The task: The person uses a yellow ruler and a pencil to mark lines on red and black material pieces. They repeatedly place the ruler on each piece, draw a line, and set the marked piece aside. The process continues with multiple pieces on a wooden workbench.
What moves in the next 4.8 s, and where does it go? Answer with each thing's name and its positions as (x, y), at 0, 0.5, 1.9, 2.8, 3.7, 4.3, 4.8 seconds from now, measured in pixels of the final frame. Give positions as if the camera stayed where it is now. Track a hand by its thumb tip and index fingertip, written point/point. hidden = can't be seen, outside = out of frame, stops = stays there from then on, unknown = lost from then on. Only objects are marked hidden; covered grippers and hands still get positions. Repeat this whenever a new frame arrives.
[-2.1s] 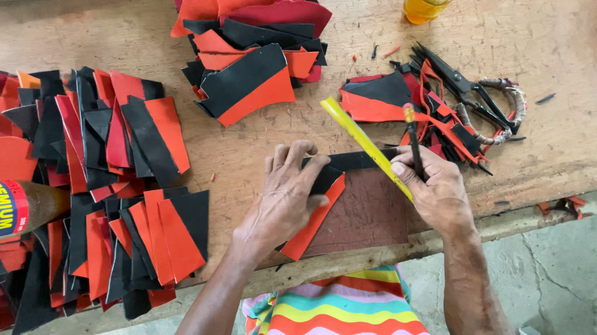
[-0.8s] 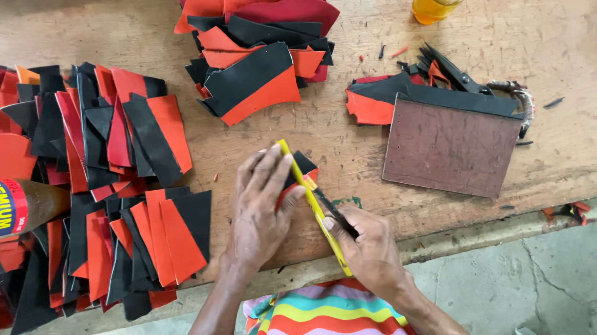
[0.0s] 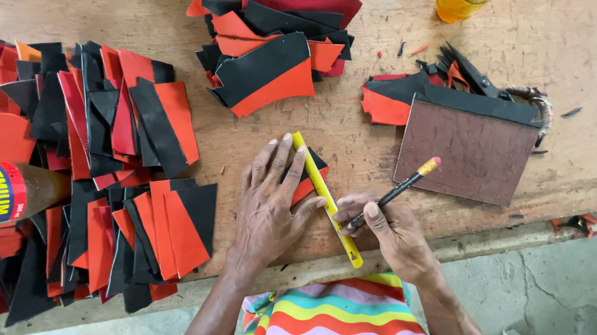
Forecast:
yellow ruler: (327, 199) (325, 198) (362, 178) stops
black pencil with eraser: (392, 195) (399, 189) (376, 149) (390, 168) (455, 83) (513, 149) (445, 168)
brown board with black strip: (466, 147) (466, 147) (466, 147) (466, 147) (457, 150) (474, 177) (494, 178)
narrow red and black piece: (298, 186) (297, 185) (293, 184) (300, 158) (315, 164) (421, 95) (406, 97)
left hand: (325, 203)/(301, 147) (324, 200)/(302, 145) (313, 199)/(287, 140) (279, 144)/(276, 135) (309, 144)/(309, 137) (428, 76)/(437, 62) (393, 78)/(400, 58)
right hand: (371, 206)/(346, 203) (359, 192)/(355, 182) (346, 169)/(347, 165) (374, 178)/(379, 178) (416, 144)/(467, 84) (499, 139)/(509, 125) (445, 173)/(447, 153)

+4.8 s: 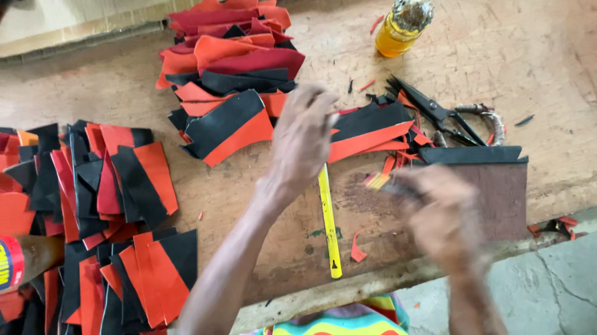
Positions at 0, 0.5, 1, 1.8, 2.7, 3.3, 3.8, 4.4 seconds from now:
yellow ruler: (327, 209) (316, 208) (320, 206) (339, 195) (349, 190) (337, 191) (297, 201) (294, 198)
black pencil with eraser: (399, 189) (326, 260) (336, 260) (368, 227) (371, 222) (375, 217) (326, 232) (319, 265)
wide red and black piece: (229, 128) (229, 128) (230, 123) (232, 122) (277, 197) stops
left hand: (334, 119)/(335, 102) (304, 166)/(298, 141) (246, 144)/(225, 105) (245, 141)/(224, 105) (240, 171)/(229, 163) (242, 174)/(226, 142) (243, 175)/(233, 148) (277, 156)/(277, 129)
right hand: (401, 194)/(397, 175) (325, 273)/(324, 223) (330, 254)/(337, 237) (343, 247)/(345, 233) (348, 240)/(346, 230) (350, 237)/(348, 225) (313, 251)/(326, 223) (325, 274)/(317, 240)

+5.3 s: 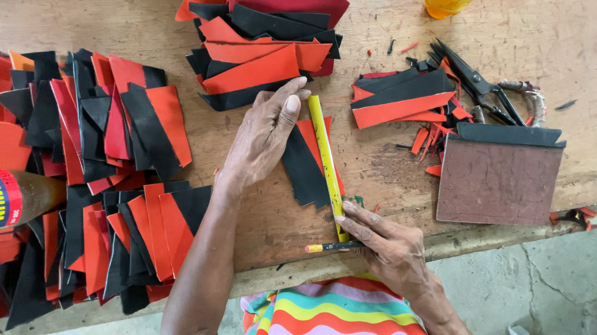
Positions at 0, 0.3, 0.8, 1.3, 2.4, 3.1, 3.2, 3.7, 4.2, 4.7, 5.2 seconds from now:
black pencil with eraser: (340, 246) (339, 247) (339, 247) (339, 248) (340, 249) (341, 250) (341, 251) (448, 201) (414, 184) (398, 188) (401, 131)
left hand: (299, 98)/(301, 76) (304, 102)/(312, 98) (305, 104)/(310, 105) (303, 103)/(310, 105) (315, 145)/(310, 110) (329, 185)/(322, 139) (330, 184)/(323, 139) (336, 191)/(319, 139) stops
right hand: (353, 238)/(341, 216) (356, 238)/(340, 216) (359, 240)/(340, 217) (362, 243)/(340, 216) (359, 242)/(341, 217) (361, 242)/(342, 215) (359, 242)/(342, 217) (409, 209)/(391, 197) (361, 195)/(365, 188) (348, 193)/(354, 186) (345, 137)/(350, 133)

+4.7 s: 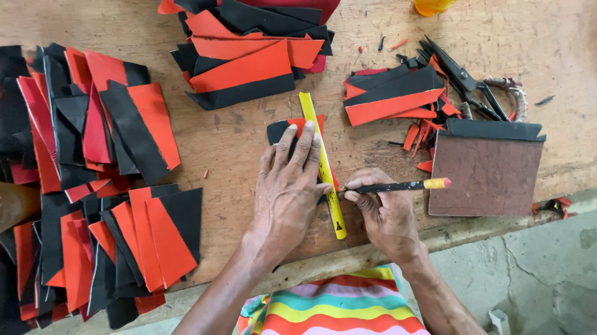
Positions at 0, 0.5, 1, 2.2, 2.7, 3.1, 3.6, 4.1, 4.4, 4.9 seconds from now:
yellow ruler: (323, 166) (325, 167) (324, 168) (340, 155) (394, 127) (406, 126) (402, 123) (404, 124) (412, 123) (430, 126)
black pencil with eraser: (396, 187) (399, 131) (382, 109) (376, 193) (434, 171) (441, 173) (438, 174) (441, 175) (444, 175) (463, 182)
wide red and black piece: (305, 160) (305, 160) (305, 160) (305, 160) (310, 170) (303, 169) (299, 175) (301, 166) stops
small red scrap: (375, 223) (375, 223) (375, 223) (375, 223) (375, 223) (375, 223) (375, 223) (375, 223) (375, 223) (403, 233)
left hand: (329, 188)/(314, 136) (332, 192)/(316, 139) (332, 193)/(315, 140) (270, 157)/(259, 113) (276, 195)/(236, 134) (292, 198)/(279, 114) (288, 226)/(264, 156) (271, 187)/(244, 148) (310, 246)/(316, 232) (370, 276)/(399, 255)
right hand: (347, 192)/(353, 186) (344, 137)/(349, 133) (330, 118)/(336, 113) (368, 216)/(378, 212) (401, 209)/(404, 195) (405, 210)/(407, 195) (403, 208)/(405, 194) (403, 207)/(406, 194) (407, 211)/(408, 197) (423, 217)/(425, 202)

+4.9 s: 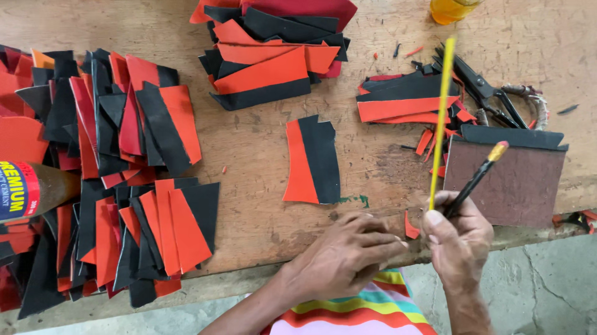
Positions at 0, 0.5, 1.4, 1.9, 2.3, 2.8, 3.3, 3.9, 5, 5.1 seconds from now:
yellow ruler: (441, 124) (347, 171) (330, 175) (330, 174) (332, 176) (332, 169) (330, 165) (331, 165) (330, 170) (329, 170)
black pencil with eraser: (476, 180) (396, 219) (331, 227) (323, 232) (331, 224) (324, 235) (322, 228) (323, 226) (424, 184) (425, 184)
left hand: (377, 269)/(406, 249) (268, 150)/(268, 121) (313, 122)/(308, 109) (314, 107)/(311, 102) (316, 106)/(313, 105) (317, 98)/(316, 96) (322, 100)/(318, 93) (324, 106)/(319, 97) (331, 189)/(326, 133) (330, 192)/(323, 134)
right hand: (433, 214)/(436, 199) (374, 240)/(386, 228) (337, 248)/(345, 208) (344, 258)/(341, 208) (345, 256)/(349, 202) (342, 251)/(340, 213) (340, 244)/(336, 205) (337, 246)/(336, 204) (423, 219)/(406, 214) (417, 211)/(403, 201)

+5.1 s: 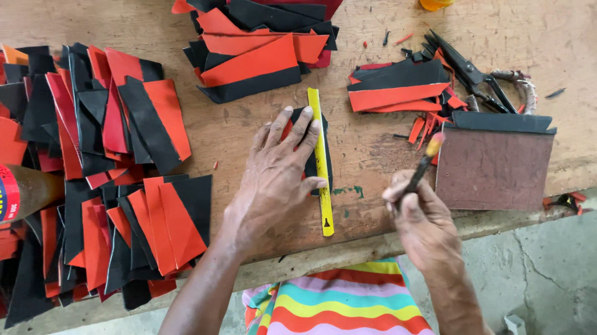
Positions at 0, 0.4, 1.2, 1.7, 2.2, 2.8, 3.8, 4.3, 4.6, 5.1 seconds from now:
yellow ruler: (321, 162) (318, 161) (317, 159) (319, 159) (318, 157) (370, 150) (423, 135) (335, 192) (327, 189) (330, 183)
black pencil with eraser: (418, 174) (407, 151) (387, 189) (380, 115) (332, 182) (403, 184) (450, 163) (366, 229) (352, 225) (337, 217)
wide red and black piece: (306, 154) (306, 154) (306, 154) (306, 154) (306, 154) (306, 154) (293, 162) (294, 167) stops
left hand: (322, 185)/(313, 125) (320, 189)/(311, 125) (321, 190)/(312, 123) (321, 192)/(313, 122) (271, 127)/(268, 104) (248, 123)/(245, 106) (271, 176)/(246, 149) (283, 178)/(257, 148) (329, 189)/(303, 135) (332, 186)/(309, 136)
right hand: (411, 201)/(396, 192) (396, 184)/(374, 180) (345, 191)/(351, 184) (332, 121)/(341, 122) (314, 205)/(341, 181) (396, 196)/(399, 191) (430, 186)/(433, 176) (358, 236)/(358, 231) (349, 229)/(357, 228) (332, 248)/(349, 217)

